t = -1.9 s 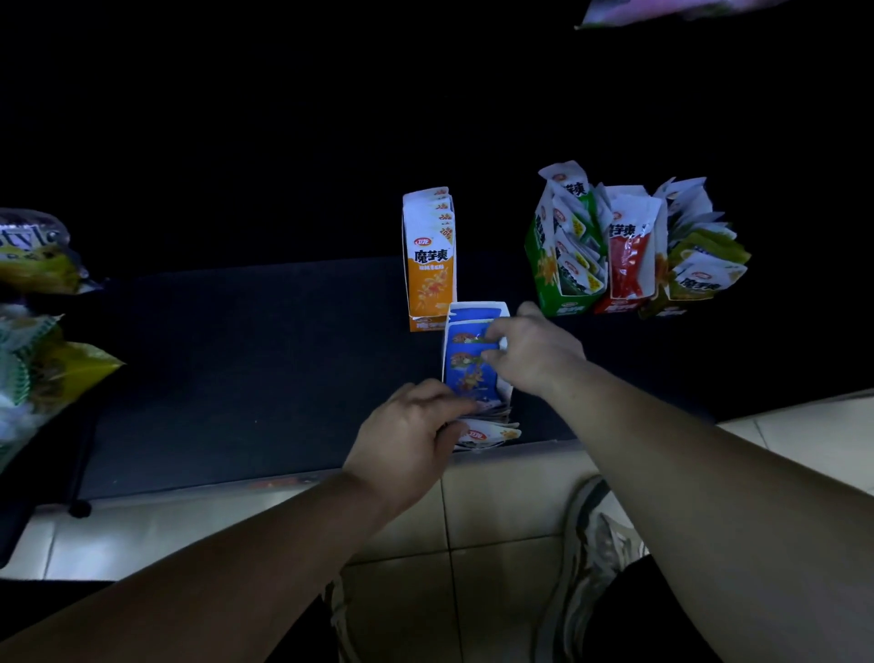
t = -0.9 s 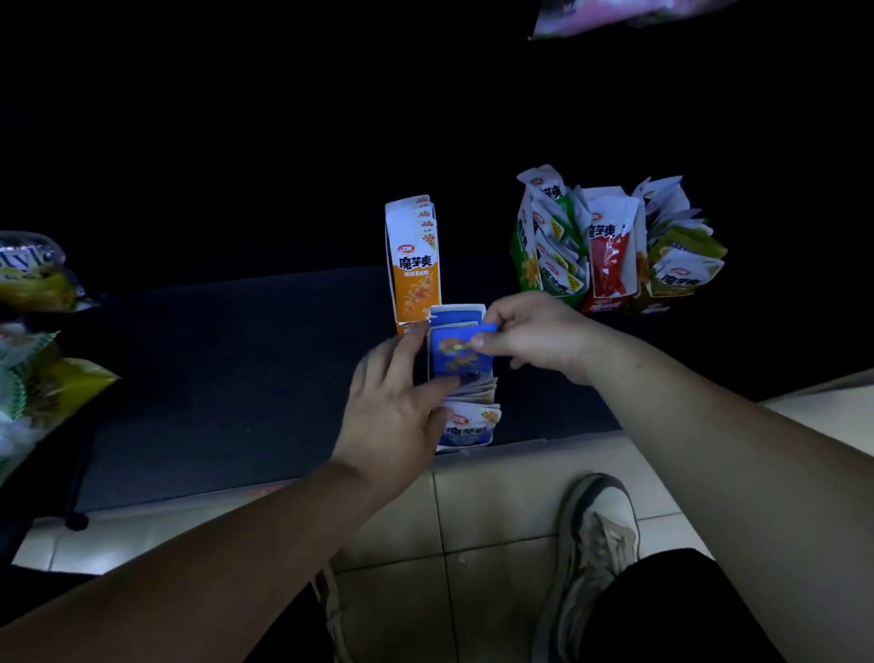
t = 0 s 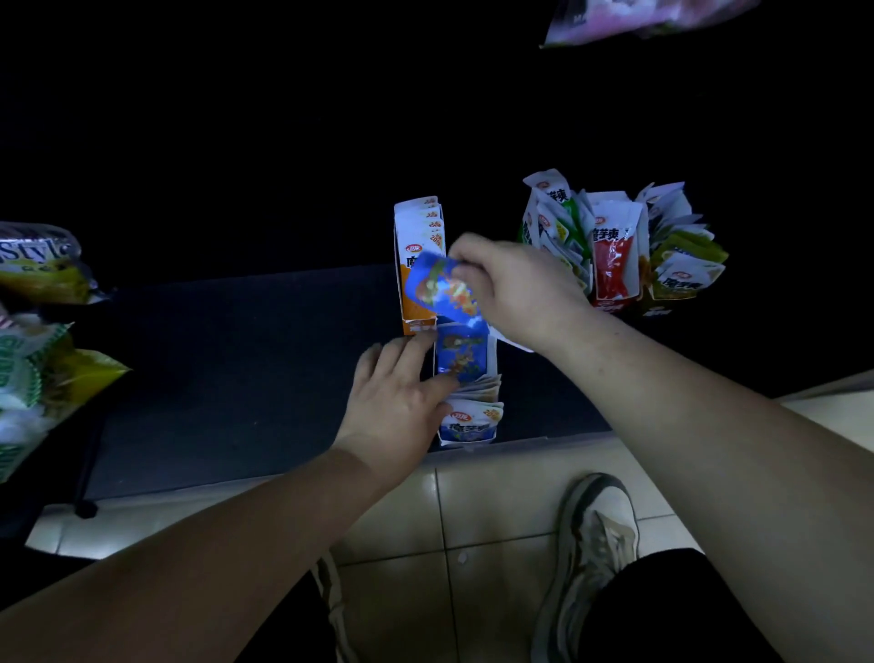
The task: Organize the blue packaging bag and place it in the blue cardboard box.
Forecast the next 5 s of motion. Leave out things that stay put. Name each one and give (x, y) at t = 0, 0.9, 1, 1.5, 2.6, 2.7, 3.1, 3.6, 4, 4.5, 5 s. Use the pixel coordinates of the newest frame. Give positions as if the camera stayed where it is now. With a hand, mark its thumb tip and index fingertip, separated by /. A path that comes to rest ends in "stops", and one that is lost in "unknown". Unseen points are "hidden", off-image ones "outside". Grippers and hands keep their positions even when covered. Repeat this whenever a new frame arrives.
blue snack packet: (451, 294) (493, 339) (483, 332) (470, 365) (461, 343) (461, 343) hidden hidden hidden hidden hidden
blue snack packet: hidden hidden hidden hidden (471, 365) (471, 362) (486, 321) (476, 355) (494, 340) (506, 279) (464, 350)
left hand: (440, 412)/(446, 388) (444, 398)/(458, 369) (444, 396)/(456, 361) (453, 400)/(456, 357) (451, 397)/(461, 380) (450, 399)/(459, 381) (454, 390)/(426, 324) (452, 384)/(445, 337) (452, 384)/(448, 322) (450, 388)/(456, 371) (453, 385)/(449, 376)
right hand: (456, 267)/(458, 270) (501, 331)/(500, 329) (496, 307)/(489, 312) (479, 359)/(470, 374) (471, 367)/(476, 361) (474, 367)/(477, 359) (504, 297)/(508, 300) (494, 353)/(504, 352) (528, 330)/(509, 324) (507, 301)/(511, 287) (472, 339)/(471, 340)

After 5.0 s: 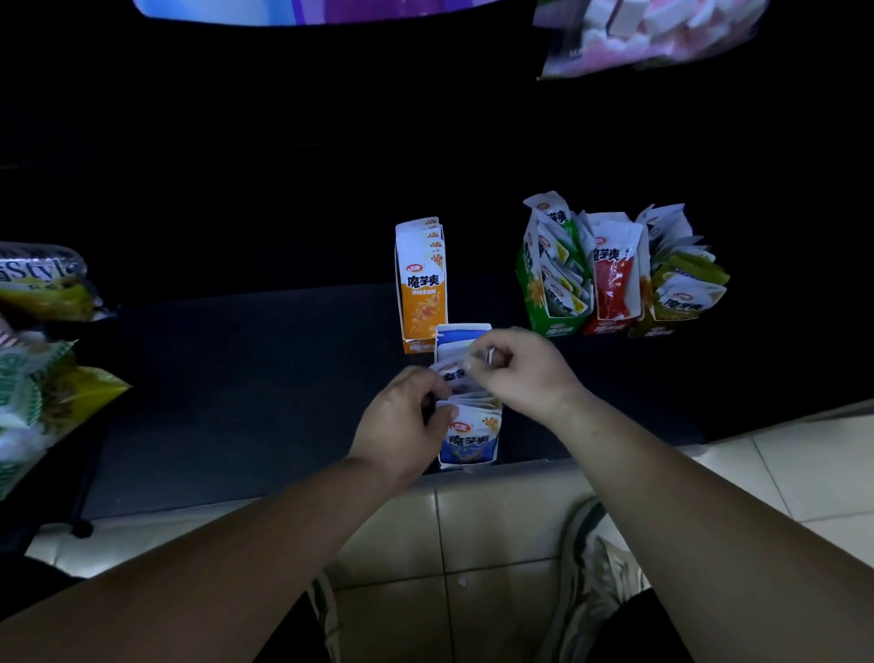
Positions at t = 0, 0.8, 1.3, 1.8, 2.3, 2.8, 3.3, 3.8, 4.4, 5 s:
small stack of blue snack packets: hidden hidden hidden hidden hidden (461, 340) (461, 359) stops
left hand: (451, 408)/(447, 398) (453, 417)/(466, 394) (453, 420)/(459, 400) (454, 417)/(455, 371) (451, 414)/(462, 379) (454, 412)/(458, 395) (453, 413)/(461, 385) (452, 412)/(464, 394) (449, 410)/(462, 396) (450, 405)/(463, 380)
right hand: (471, 361)/(470, 362) (479, 359)/(476, 353) (473, 364)/(479, 364) (479, 365)/(475, 367) (472, 344)/(470, 335) (480, 352)/(474, 361) (477, 344)/(471, 338) (468, 351)/(470, 341) (475, 343)/(469, 328) (477, 335)/(476, 338)

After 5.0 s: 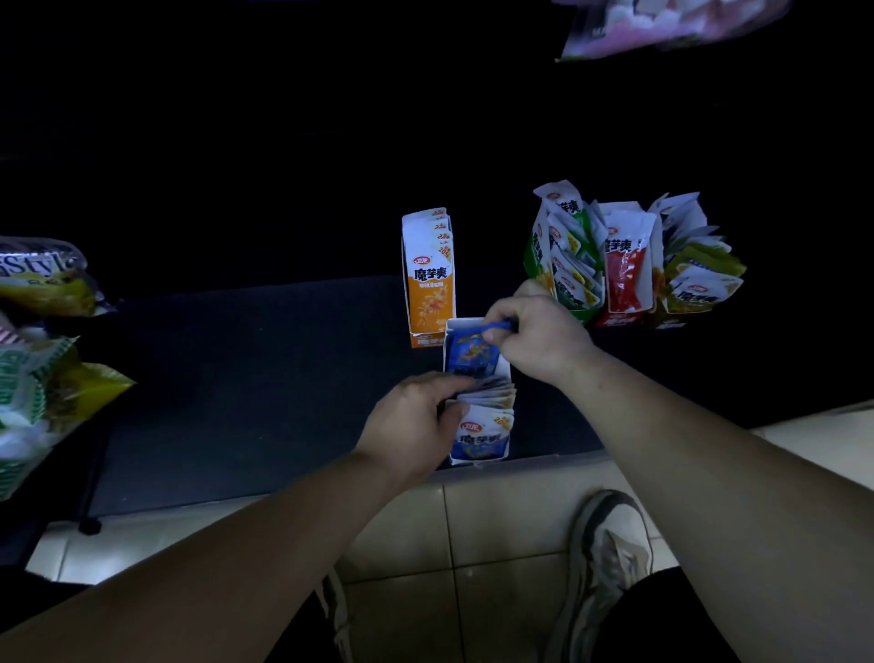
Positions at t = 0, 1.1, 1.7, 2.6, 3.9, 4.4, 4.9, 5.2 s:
blue cardboard box: (481, 405) (481, 405) (481, 405) (481, 405) (481, 405) (481, 405) (483, 406) (494, 389)
small stack of blue snack packets: (475, 351) (510, 362) (478, 377) (490, 423) (483, 428) (488, 435) (500, 414) (500, 414)
left hand: (461, 402)/(474, 376) (448, 358)/(470, 328) (486, 313)/(483, 259) (474, 380)/(478, 369) (452, 415)/(442, 366) (468, 406)/(467, 376) (466, 412)/(450, 377) (479, 397)/(461, 366)
right hand: (488, 330)/(487, 332) (561, 342)/(567, 330) (497, 352)/(488, 327) (497, 412)/(507, 396) (493, 417)/(505, 357) (489, 412)/(496, 358) (496, 415)/(497, 385) (510, 393)/(521, 380)

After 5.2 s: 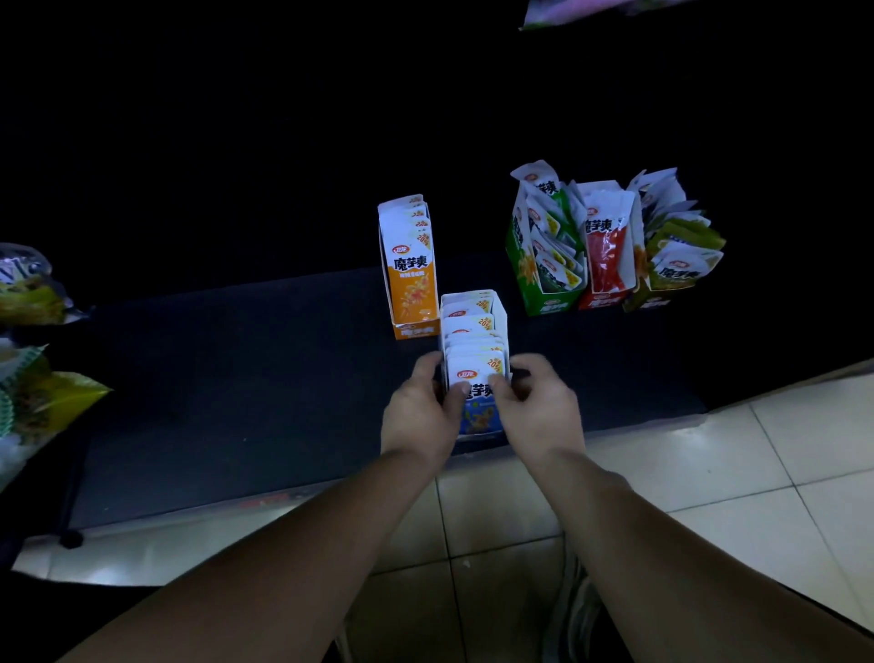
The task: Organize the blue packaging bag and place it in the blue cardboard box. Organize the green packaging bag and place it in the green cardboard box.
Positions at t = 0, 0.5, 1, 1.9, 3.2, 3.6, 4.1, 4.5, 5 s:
blue cardboard box: (475, 373) (480, 367) (480, 369) (476, 275) (470, 267) stops
green cardboard box: (546, 256) (546, 256) (546, 256) (546, 256) (552, 257) (542, 323) (525, 375) (510, 375) (432, 396)
left hand: (465, 385)/(445, 354) (465, 408)/(452, 365) (475, 411)/(456, 356) (431, 318)/(423, 300) (472, 316)/(461, 312) (493, 360)/(488, 342) (515, 408)/(497, 393) (531, 419)/(509, 378) (468, 431)/(444, 403)
right hand: (496, 378)/(506, 365) (490, 430)/(505, 353) (478, 439)/(490, 377) (469, 343)/(479, 308) (518, 303)/(530, 274) (527, 400)/(515, 380) (554, 421)/(551, 415) (533, 393)/(519, 373) (458, 420)/(439, 410)

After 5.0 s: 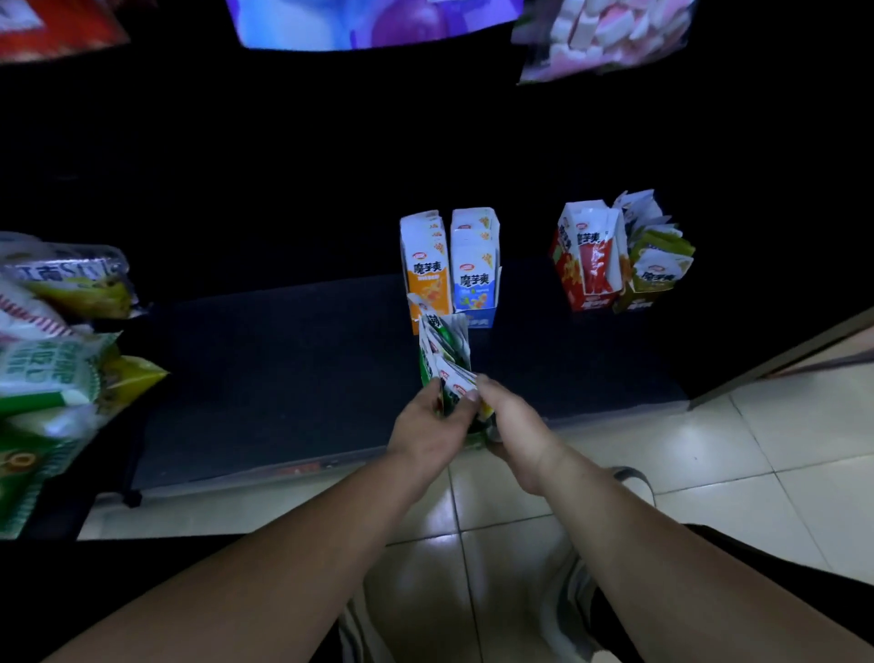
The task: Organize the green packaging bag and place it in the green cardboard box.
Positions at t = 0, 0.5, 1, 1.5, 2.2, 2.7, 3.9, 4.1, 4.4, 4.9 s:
green cardboard box: (449, 369) (422, 396) (424, 386) (430, 389) stops
green snack packet: hidden hidden (422, 389) (427, 383) (433, 406) (429, 404) (440, 424) stops
left hand: (480, 393)/(459, 378) (401, 428)/(395, 394) (426, 423)/(411, 395) (414, 420)/(402, 395) (418, 412)/(423, 406) (420, 387)/(410, 371) (421, 407)/(419, 423) (426, 408)/(421, 374) (418, 385)/(426, 360) (428, 393)/(410, 360)
right hand: (472, 386)/(456, 381) (454, 422)/(450, 417) (449, 392)/(451, 399) (456, 379)/(458, 387) (449, 380)/(442, 375) (457, 379)/(446, 378) (458, 362)/(461, 365) (443, 371)/(452, 376) (444, 370)/(433, 336) (449, 375)/(444, 379)

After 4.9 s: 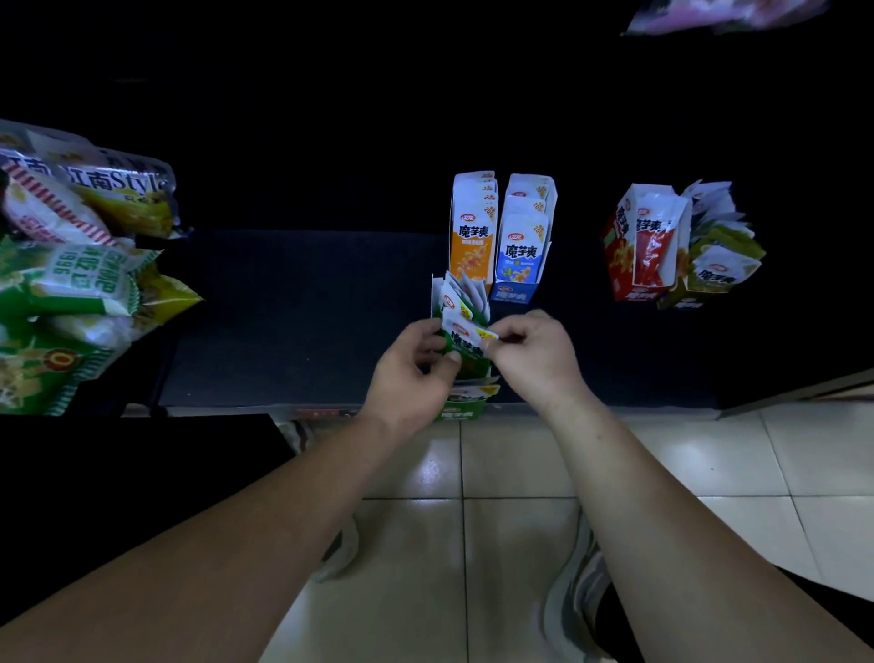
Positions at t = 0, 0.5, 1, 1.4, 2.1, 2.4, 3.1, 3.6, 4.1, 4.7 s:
green snack packet: hidden hidden hidden hidden hidden hidden (462, 330) (456, 334) (464, 363) (470, 351)
left hand: (461, 358)/(446, 322) (468, 372)/(465, 381) (463, 369)/(438, 307) (467, 372)/(443, 321) (460, 363)/(459, 317) (437, 346)/(444, 336) (457, 359)/(449, 387) (429, 330)/(430, 317) (440, 364)/(437, 332) (443, 364)/(427, 304)
right hand: (483, 344)/(479, 346) (493, 344)/(496, 327) (491, 334)/(493, 340) (475, 343)/(471, 327) (463, 329)/(460, 328) (465, 335)/(462, 324) (494, 326)/(486, 314) (478, 324)/(480, 329) (484, 329)/(508, 344) (476, 348)/(489, 320)

